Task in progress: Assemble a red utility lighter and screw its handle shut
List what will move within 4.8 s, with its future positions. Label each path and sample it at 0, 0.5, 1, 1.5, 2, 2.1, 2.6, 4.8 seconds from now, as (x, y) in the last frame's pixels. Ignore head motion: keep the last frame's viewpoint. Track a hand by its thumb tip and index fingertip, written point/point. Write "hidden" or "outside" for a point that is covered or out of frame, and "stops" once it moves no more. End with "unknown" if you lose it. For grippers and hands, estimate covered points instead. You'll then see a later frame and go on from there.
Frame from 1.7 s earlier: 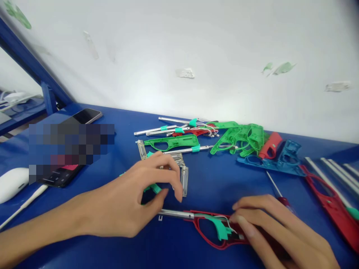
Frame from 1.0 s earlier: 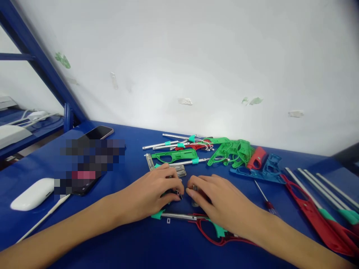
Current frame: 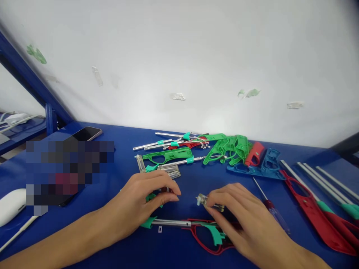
clear lighter fuel tank: (210, 203) (212, 203) (210, 215) (209, 221) (210, 222) (211, 221) (203, 217) hidden
small metal valve clip: hidden hidden (185, 207) (188, 210) (189, 212) (189, 212) hidden (185, 230)
left hand: (178, 193)/(179, 198) (174, 191)/(184, 193) (180, 202)/(185, 211) (178, 205)/(186, 214) (180, 204)/(187, 215) (180, 204)/(187, 215) (168, 203)/(188, 220) (162, 220)/(181, 231)
right hand: (213, 203)/(208, 207) (213, 204)/(207, 207) (211, 214)/(204, 200) (209, 220)/(200, 213) (209, 224)/(200, 214) (209, 224)/(201, 215) (213, 217)/(197, 215) unknown

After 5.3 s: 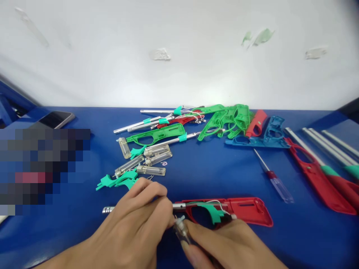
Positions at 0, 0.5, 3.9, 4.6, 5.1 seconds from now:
open red lighter body with metal nozzle: (201, 211) (201, 211) (201, 211) (200, 200) (188, 193)
small metal valve clip: (175, 218) (180, 212) hidden hidden hidden
left hand: (148, 216)/(168, 233) (154, 207)/(173, 222) (179, 220)/(182, 201) (186, 207)/(189, 200) (156, 193)/(181, 186)

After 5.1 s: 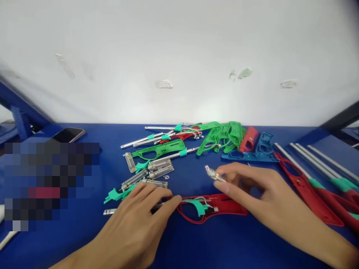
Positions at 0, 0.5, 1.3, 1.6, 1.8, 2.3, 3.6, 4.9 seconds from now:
clear lighter fuel tank: (217, 176) (223, 196) (224, 202) (223, 201) (224, 201) (211, 217) (225, 203) (223, 204)
open red lighter body with metal nozzle: (190, 206) (186, 210) (187, 215) (186, 216) (187, 216) (186, 218) (191, 217) (191, 217)
left hand: (160, 206)/(182, 199) (171, 213)/(180, 203) (177, 215)/(189, 211) (177, 216)/(189, 211) (177, 217)/(190, 211) (175, 222)/(187, 209) (182, 221)/(198, 211) (183, 222)/(197, 213)
right hand: (212, 179)/(212, 182) (216, 197)/(216, 198) (219, 204)/(213, 204) (218, 204)/(210, 203) (218, 204)/(208, 203) (212, 212)/(202, 215) (215, 194)/(212, 207) (215, 195)/(210, 208)

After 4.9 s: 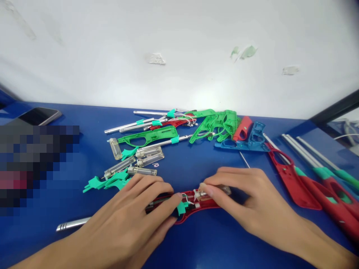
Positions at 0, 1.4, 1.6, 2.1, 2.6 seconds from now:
open red lighter body with metal nozzle: (179, 205) (184, 212) stops
left hand: (170, 211)/(185, 201) (180, 206)/(189, 205) (183, 199)/(191, 201) (175, 199)/(191, 203) (177, 200)/(190, 205)

